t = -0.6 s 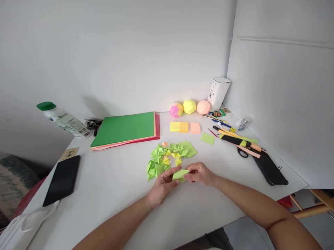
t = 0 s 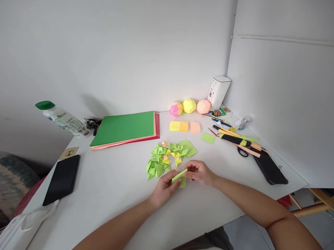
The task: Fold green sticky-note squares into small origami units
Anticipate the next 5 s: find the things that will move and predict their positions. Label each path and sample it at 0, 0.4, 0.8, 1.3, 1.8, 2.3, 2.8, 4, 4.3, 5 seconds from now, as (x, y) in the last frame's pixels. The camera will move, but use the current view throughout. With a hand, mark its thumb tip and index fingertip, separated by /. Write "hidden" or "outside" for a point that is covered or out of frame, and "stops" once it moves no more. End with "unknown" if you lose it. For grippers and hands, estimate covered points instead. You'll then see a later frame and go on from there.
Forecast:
left hand: (181, 180)/(186, 177) (181, 179)/(186, 181) (181, 180)/(185, 182) (181, 180)/(185, 183) (181, 180)/(184, 184) (181, 179)/(183, 186) (179, 175)/(181, 179) (180, 175)/(176, 179) stops
right hand: (185, 176)/(184, 171) (185, 177)/(185, 174) (185, 176)/(185, 174) (185, 175)/(186, 173) (185, 174)/(187, 173) (189, 167)/(184, 171) (185, 172)/(184, 174) (184, 178)/(182, 179) stops

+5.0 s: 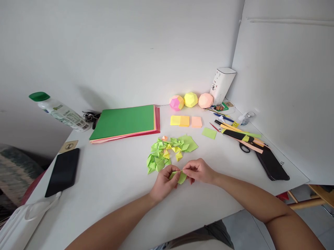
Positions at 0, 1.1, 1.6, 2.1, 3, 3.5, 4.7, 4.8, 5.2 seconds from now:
left hand: (180, 171)/(178, 175) (182, 175)/(179, 177) (176, 168)/(173, 171) (176, 168)/(174, 172) (183, 177)/(181, 168) (179, 174)/(182, 168) (182, 174)/(186, 174) stops
right hand: (184, 171)/(184, 175) (185, 175)/(184, 178) (188, 166)/(186, 167) (189, 164)/(190, 168) (183, 173)/(187, 173) (185, 174)/(189, 173) (185, 170)/(187, 168) stops

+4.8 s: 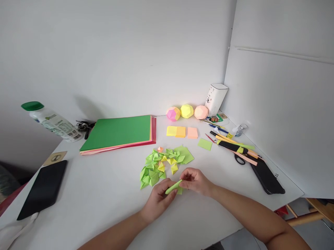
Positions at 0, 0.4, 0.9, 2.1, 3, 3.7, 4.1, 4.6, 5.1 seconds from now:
green folded sticky note: (175, 186) (175, 187) (176, 188) (177, 187) (178, 191) stops
left hand: (177, 189)/(180, 190) (177, 189)/(180, 190) (177, 189)/(180, 192) (176, 187)/(177, 181) (174, 184)/(173, 187) (174, 184)/(171, 188) (169, 180)/(166, 186) (177, 186)/(175, 189) (169, 181)/(169, 185)
right hand: (180, 185)/(182, 181) (180, 185)/(181, 183) (181, 184)/(181, 183) (180, 182)/(179, 184) (179, 187)/(175, 187) stops

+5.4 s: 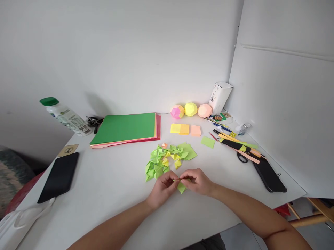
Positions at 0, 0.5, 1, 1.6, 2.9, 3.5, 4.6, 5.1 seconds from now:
green folded sticky note: (182, 187) (179, 181) (179, 184) (182, 181) (180, 184) (180, 185) (179, 184) (179, 181)
left hand: (180, 180)/(178, 184) (175, 175)/(173, 179) (176, 176)/(174, 181) (178, 177)/(176, 171) (179, 179)/(179, 173) (180, 180)/(178, 174) (180, 182)/(179, 174) (180, 180)/(179, 177)
right hand: (182, 182)/(180, 183) (188, 178)/(189, 181) (184, 181)/(186, 184) (185, 176)/(183, 176) (184, 178)/(181, 177) stops

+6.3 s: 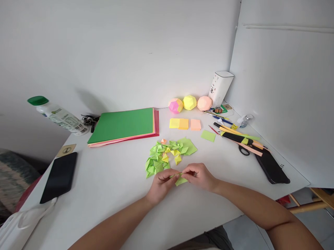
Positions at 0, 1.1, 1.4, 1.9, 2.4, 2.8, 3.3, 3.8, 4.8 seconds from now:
left hand: (179, 175)/(183, 176) (180, 176)/(178, 183) (180, 177)/(171, 187) (180, 175)/(177, 181) (179, 174)/(173, 174) (180, 178)/(177, 169) (181, 176)/(180, 169) stops
right hand: (183, 175)/(183, 178) (185, 178)/(191, 183) (185, 179)/(190, 183) (183, 177)/(186, 180) (185, 172)/(182, 162) (184, 174)/(179, 163) (184, 174)/(180, 171) (184, 175)/(180, 172) (184, 174)/(181, 175)

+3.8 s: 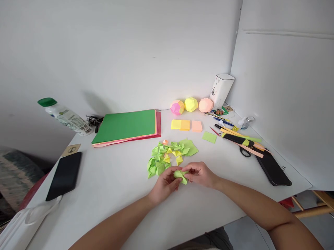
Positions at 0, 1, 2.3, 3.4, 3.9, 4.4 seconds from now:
left hand: (183, 178)/(182, 170) (183, 178)/(182, 169) (182, 176)/(185, 176) (181, 177)/(186, 176) (181, 176)/(183, 179) (182, 175)/(179, 180)
right hand: (185, 175)/(182, 172) (186, 175)/(183, 175) (185, 176)/(181, 178) (185, 177)/(186, 180) (184, 178)/(187, 181) (185, 179)/(189, 181)

